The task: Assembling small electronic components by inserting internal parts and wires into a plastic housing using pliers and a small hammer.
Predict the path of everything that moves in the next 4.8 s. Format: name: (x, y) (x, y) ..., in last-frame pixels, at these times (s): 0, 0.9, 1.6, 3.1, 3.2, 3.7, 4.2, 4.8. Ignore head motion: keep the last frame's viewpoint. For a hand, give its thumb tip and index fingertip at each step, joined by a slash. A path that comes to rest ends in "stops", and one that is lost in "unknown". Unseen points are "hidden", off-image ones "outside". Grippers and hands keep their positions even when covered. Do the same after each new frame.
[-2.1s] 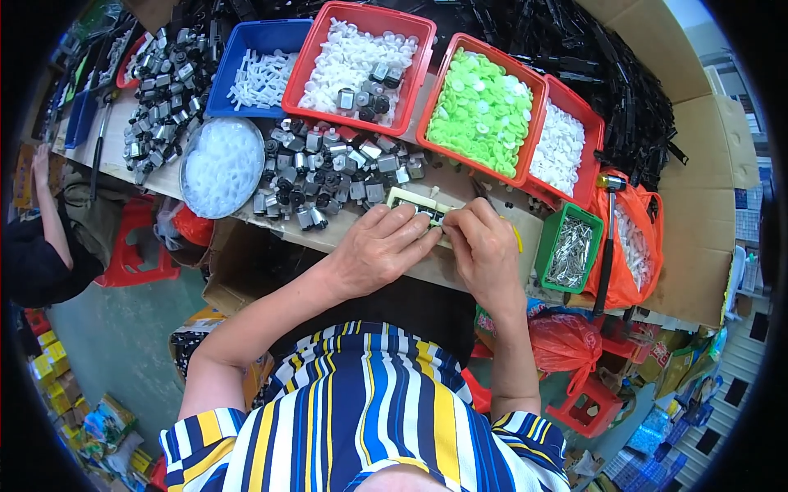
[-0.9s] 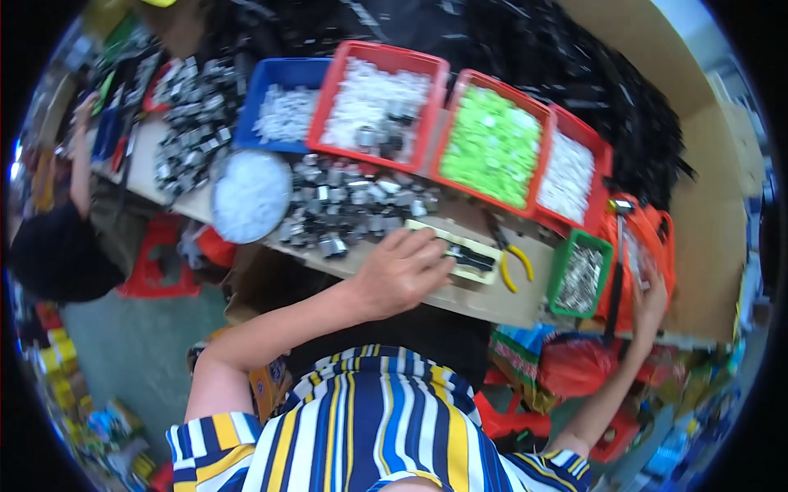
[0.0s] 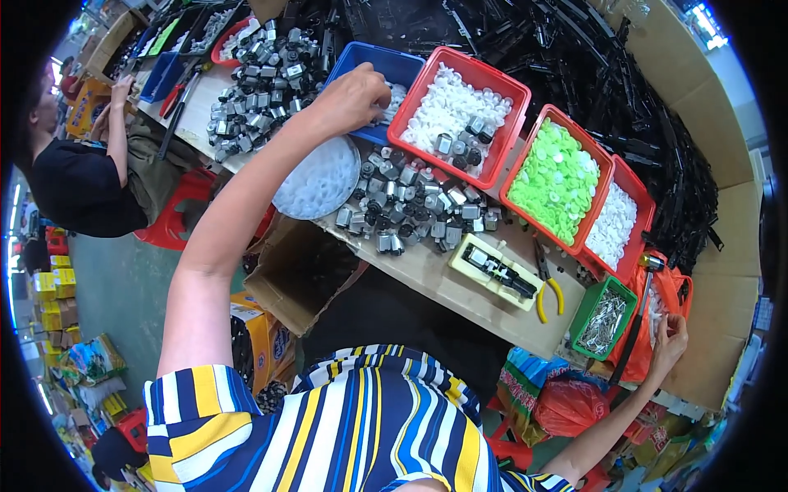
white plastic shaft: hidden hidden (334, 202) (512, 280) (512, 282) (516, 290) (521, 282) (512, 276)
white plastic sleeve: hidden (681, 320) (605, 283) (531, 291) (530, 293) (535, 303) (536, 294) (525, 285)
left hand: (374, 116)/(378, 105) (333, 160)/(339, 156) (317, 206)/(327, 200) (494, 272)/(496, 263) (497, 277)/(499, 267) (496, 286)/(507, 275) (503, 278)/(507, 265) (490, 274)/(500, 261)
right hand: (667, 316)/(668, 318) (684, 305)/(685, 304) (608, 288)/(615, 279) (524, 297)/(535, 289) (524, 300)/(533, 291) (531, 312)/(543, 302) (528, 309)/(539, 297) (522, 302)/(533, 292)

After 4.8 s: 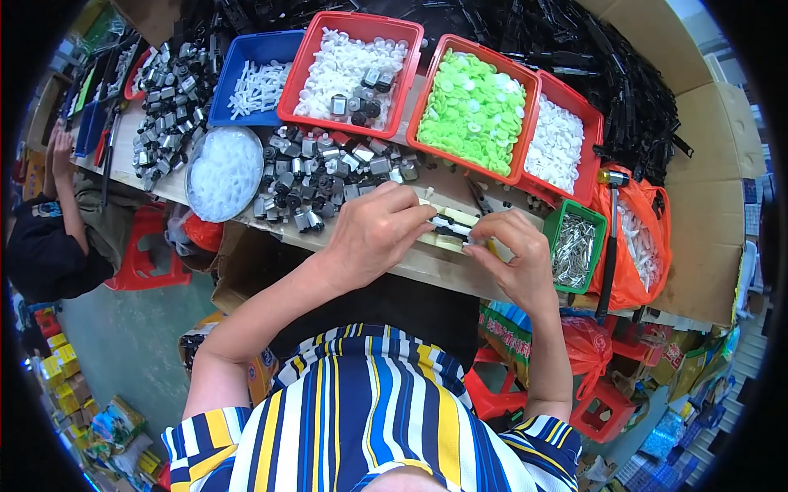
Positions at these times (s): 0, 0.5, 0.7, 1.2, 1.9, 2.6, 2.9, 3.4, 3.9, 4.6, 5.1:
small mallet with black handle: (612, 232) (612, 232) (612, 232) (612, 232) (612, 232) (612, 232) (612, 232) (612, 232) (628, 213) (512, 259) (523, 272)
black plastic housing cover: hidden hidden hidden (601, 154) (491, 200) (430, 220) (428, 219) (443, 223) stops
left hand: (424, 226)/(430, 211) (428, 230)/(440, 219) (429, 231)/(443, 223) (429, 230)/(434, 222) (433, 183)/(439, 166) (386, 195)/(385, 169) (398, 211)/(402, 193) (409, 244)/(429, 219) (412, 242)/(431, 216) (421, 245)/(435, 217) (422, 240)/(435, 215)
right hand: (470, 250)/(480, 236) (467, 248)/(474, 236) (470, 247)/(477, 237) (595, 154)/(600, 142) (518, 226)/(529, 202) (446, 242)/(455, 218) (442, 238)/(449, 213) (573, 206)/(583, 197) (622, 212)/(629, 214) (506, 268)/(516, 234) (504, 265)/(518, 230)

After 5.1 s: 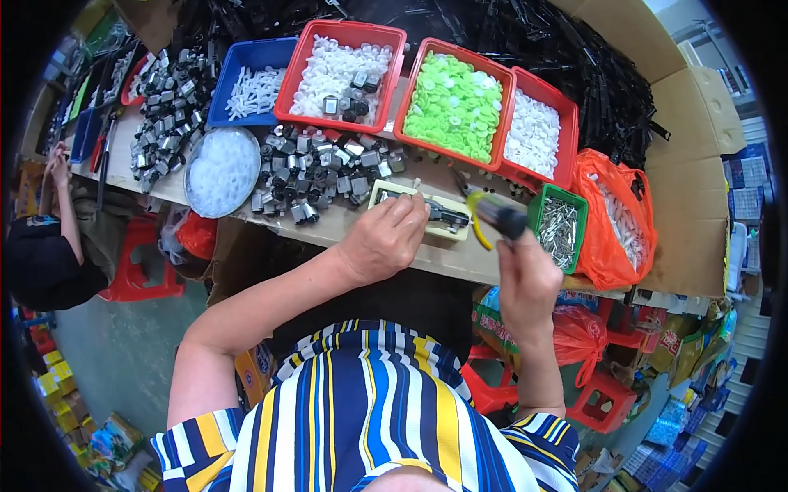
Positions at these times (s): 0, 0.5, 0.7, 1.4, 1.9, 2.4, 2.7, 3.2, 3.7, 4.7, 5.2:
small mallet with black handle: (507, 236) (472, 237) (488, 222) (444, 197) (482, 230) (506, 237) (488, 228) (603, 202) (603, 220) stops
yellow-handled pliers: (474, 204) (474, 204) (474, 204) (474, 204) (474, 204) (474, 204) (474, 204) (474, 204) (474, 204) (467, 231) (456, 265)
black housing half with motor and gears: hidden hidden hidden hidden hidden hidden hidden hidden hidden (418, 218) (393, 281)
white plastic sleeve: hidden hidden hidden hidden hidden hidden hidden hidden hidden (439, 206) (423, 251)
black plastic housing cover: (436, 213) (436, 213) (436, 213) (436, 213) (436, 213) (436, 213) (436, 213) (436, 213) (442, 214) (418, 213) (392, 276)
left hand: (413, 229)/(424, 204) (416, 232)/(427, 206) (417, 248)/(429, 220) (414, 256)/(426, 229) (398, 228)/(412, 209) (414, 228)/(425, 209) (414, 226)/(424, 209) (412, 224)/(422, 209) (423, 221)/(439, 194) (431, 226)/(427, 206) (410, 241)/(424, 282)
right hand: (492, 245)/(501, 210) (473, 244)/(477, 218) (484, 232)/(490, 199) (439, 208)/(442, 178) (462, 241)/(467, 214) (498, 243)/(506, 221) (482, 239)/(490, 213) (596, 203)/(603, 188) (500, 229)/(511, 213) (476, 255)/(472, 243) (467, 275)/(467, 269)

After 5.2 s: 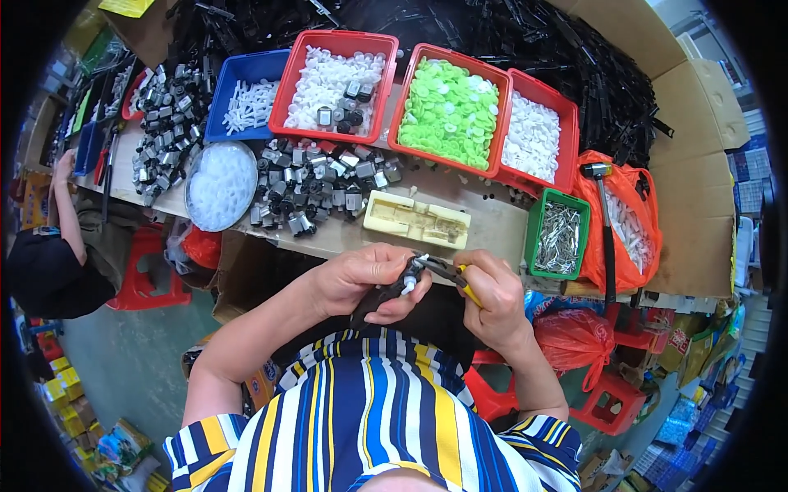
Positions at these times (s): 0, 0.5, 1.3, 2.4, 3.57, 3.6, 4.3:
yellow-handled pliers: (453, 274) (447, 254) (429, 270) (475, 211) stops
black housing half with motor and gears: (384, 295) (389, 251) (357, 265) hidden hidden hidden hidden
white plastic sleeve: (417, 263) (415, 242) (389, 261) hidden hidden hidden hidden
black plastic housing cover: (385, 289) (391, 246) (358, 262) hidden hidden hidden hidden
left hand: (402, 253)/(419, 294) (406, 260)/(412, 240) (373, 278)/(371, 257) (313, 16)/(332, 7) (359, 226)/(359, 197) (339, 220)/(346, 195) (320, 203)/(325, 182)
right hand: (465, 284)/(464, 278) (460, 286)/(450, 262) (445, 282)/(443, 269) (473, 240)/(484, 214) (431, 238)/(434, 223) (430, 237)/(432, 223) (423, 232)/(427, 224)

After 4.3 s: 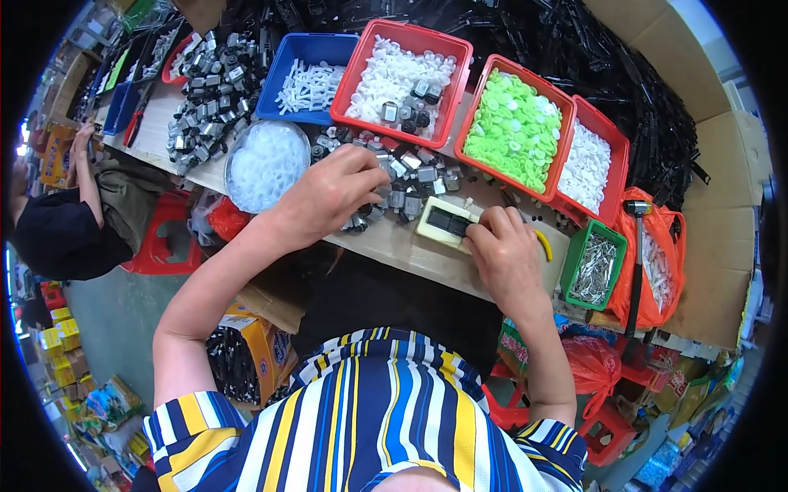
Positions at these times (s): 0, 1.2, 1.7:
small silver motor: (380, 191) (413, 204) (440, 217)
right hand: (470, 245)/(476, 237) (423, 218)/(430, 199) (446, 230)/(453, 213)

